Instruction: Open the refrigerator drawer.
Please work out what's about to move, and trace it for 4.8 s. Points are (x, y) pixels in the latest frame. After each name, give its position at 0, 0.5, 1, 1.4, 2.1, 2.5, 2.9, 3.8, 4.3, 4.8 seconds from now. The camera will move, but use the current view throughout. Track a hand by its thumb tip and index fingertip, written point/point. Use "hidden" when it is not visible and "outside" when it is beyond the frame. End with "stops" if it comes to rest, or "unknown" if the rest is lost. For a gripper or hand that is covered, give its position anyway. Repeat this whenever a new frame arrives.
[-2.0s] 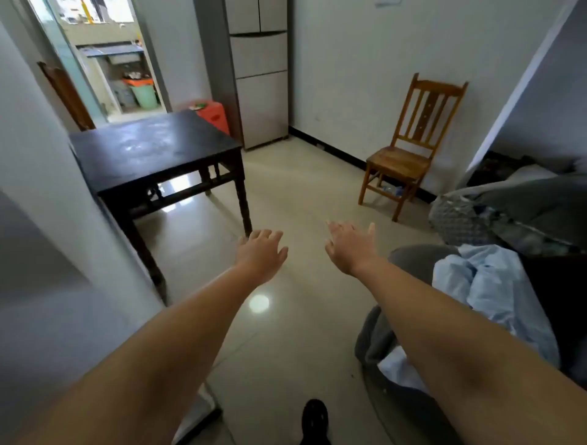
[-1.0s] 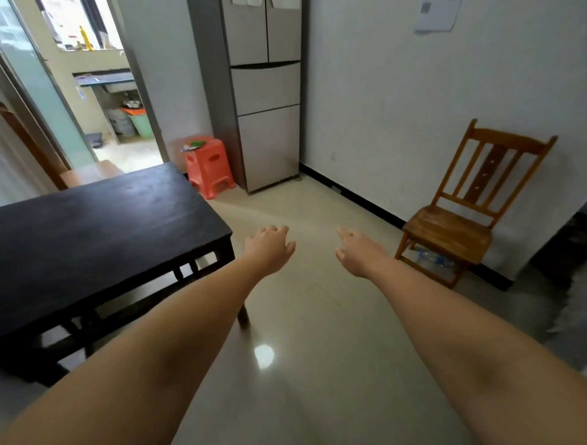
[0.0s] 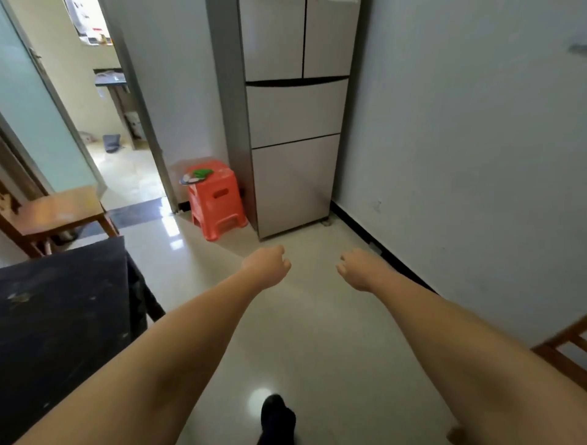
middle refrigerator door: (296, 112) (296, 112) (296, 112) (296, 112) (298, 112) (306, 118) (338, 131) (380, 128) (364, 115) (364, 115)
left hand: (285, 257)/(279, 253) (289, 158)/(285, 161) (280, 123)/(277, 129) (263, 112)/(259, 117) (254, 100)/(246, 101) (252, 112)/(256, 106) (325, 100)/(328, 89) (389, 98)/(402, 86) (352, 109)/(351, 112) (279, 111)/(278, 112)
right hand: (345, 260)/(348, 262) (320, 163)/(325, 165) (307, 120)/(309, 123) (285, 103)/(287, 104) (276, 96)/(274, 86) (298, 93)/(293, 93) (335, 94)/(339, 92) (413, 101)/(413, 90) (363, 107)/(362, 111) (306, 106)/(304, 108)

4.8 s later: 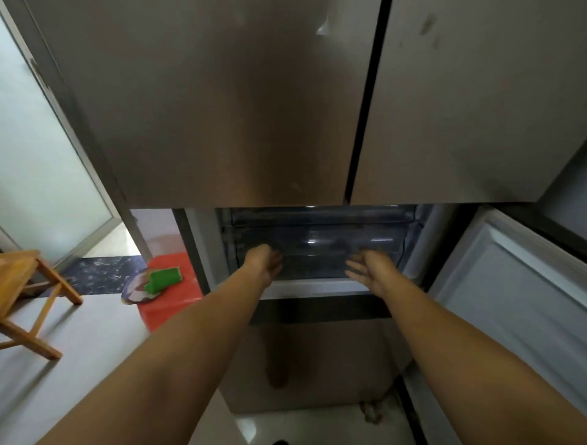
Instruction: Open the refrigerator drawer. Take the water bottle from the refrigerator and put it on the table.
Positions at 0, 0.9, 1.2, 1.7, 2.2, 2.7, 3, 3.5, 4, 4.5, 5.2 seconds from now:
clear plastic refrigerator drawer: (318, 252) (332, 284) (341, 312) (344, 322) (338, 316) (323, 320) (323, 320) (323, 320) (323, 320) (323, 320) hidden
red-label water bottle: hidden (276, 281) (276, 281) (276, 281) (276, 281) (281, 295) (275, 296) (326, 288) outside outside hidden
red-label water bottle: hidden (350, 266) (350, 266) (350, 266) (350, 266) (371, 309) (369, 309) (406, 285) outside outside hidden
left hand: (271, 256)/(276, 249) (265, 303)/(271, 296) (265, 346)/(274, 338) (265, 364)/(274, 347) (333, 276)/(328, 280) (302, 301)/(281, 259) (301, 293)/(282, 258) (358, 265)/(350, 275) outside unknown
right hand: (357, 252)/(350, 249) (382, 295)/(379, 284) (396, 324)/(387, 322) (400, 336)/(392, 332) (418, 327)/(426, 340) (343, 277)/(392, 271) (357, 278)/(395, 275) (428, 247)/(404, 263) outside unknown

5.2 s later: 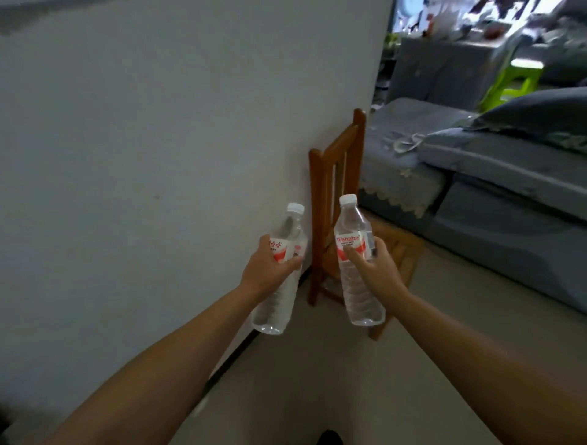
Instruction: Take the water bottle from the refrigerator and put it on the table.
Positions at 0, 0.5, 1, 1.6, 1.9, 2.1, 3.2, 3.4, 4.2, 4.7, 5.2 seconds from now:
red-label water bottle: (281, 273) (419, 211) (566, 203) outside outside outside hidden hidden hidden hidden hidden
red-label water bottle: (358, 262) (498, 232) outside outside outside outside hidden hidden hidden hidden hidden
left hand: (303, 253)/(280, 238) (448, 200)/(432, 186) outside outside outside outside unknown
right hand: (345, 244)/(358, 233) (498, 209)/(509, 209) outside outside outside outside unknown

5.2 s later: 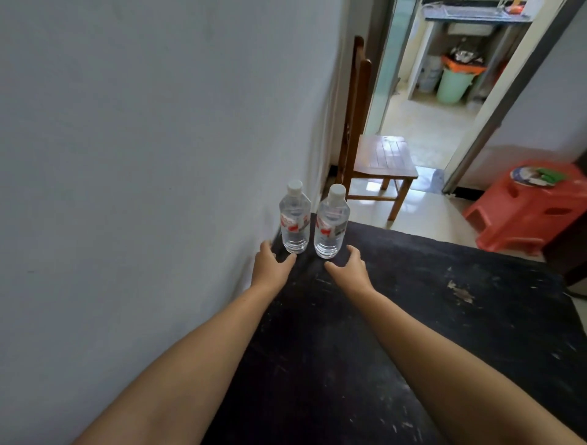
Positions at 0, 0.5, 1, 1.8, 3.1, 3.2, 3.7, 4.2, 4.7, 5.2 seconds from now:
left hand: (294, 255)/(272, 242) outside/(224, 431) outside unknown
right hand: (327, 261)/(350, 244) (272, 423)/(277, 385) outside unknown

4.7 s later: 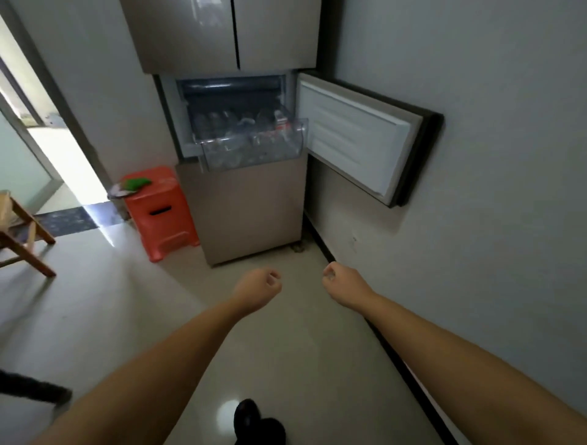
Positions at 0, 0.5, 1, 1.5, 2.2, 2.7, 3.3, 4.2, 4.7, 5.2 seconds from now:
blue-label Aquafina water bottle: hidden (239, 124) (239, 124) (242, 123) (240, 135) (237, 118) (255, 97) (320, 164) (392, 261) outside
red-label water bottle: (282, 122) (282, 122) (282, 122) (279, 121) (281, 129) (281, 112) (285, 99) (352, 187) (414, 312) outside
left hand: (279, 282)/(280, 277) (244, 185)/(244, 186) (255, 124)/(255, 127) (247, 116)/(242, 116) (248, 132)/(235, 122) (246, 112)/(239, 110) (265, 88)/(262, 92) (328, 161)/(331, 155) (399, 265)/(415, 255) outside
right hand: (325, 276)/(326, 276) (279, 182)/(279, 184) (278, 120)/(277, 123) (279, 113)/(283, 117) (276, 127)/(287, 122) (277, 101)/(284, 107) (287, 77)/(276, 91) (344, 166)/(360, 174) (419, 282)/(438, 304) outside

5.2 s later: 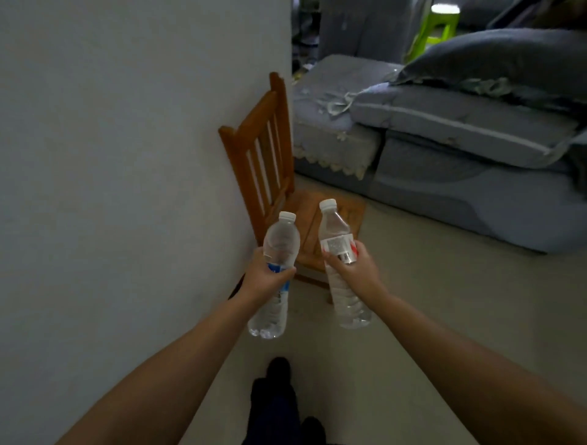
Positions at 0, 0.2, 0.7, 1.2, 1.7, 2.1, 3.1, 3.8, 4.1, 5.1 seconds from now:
blue-label Aquafina water bottle: (274, 276) (322, 234) (451, 188) outside outside outside hidden hidden hidden hidden
red-label water bottle: (344, 265) (390, 234) (525, 209) outside outside outside hidden hidden hidden hidden
left hand: (296, 268)/(280, 252) (342, 229)/(330, 211) (473, 192)/(466, 176) outside outside outside unknown
right hand: (325, 253)/(338, 242) (372, 224)/(385, 218) (510, 200)/(521, 208) outside outside outside unknown

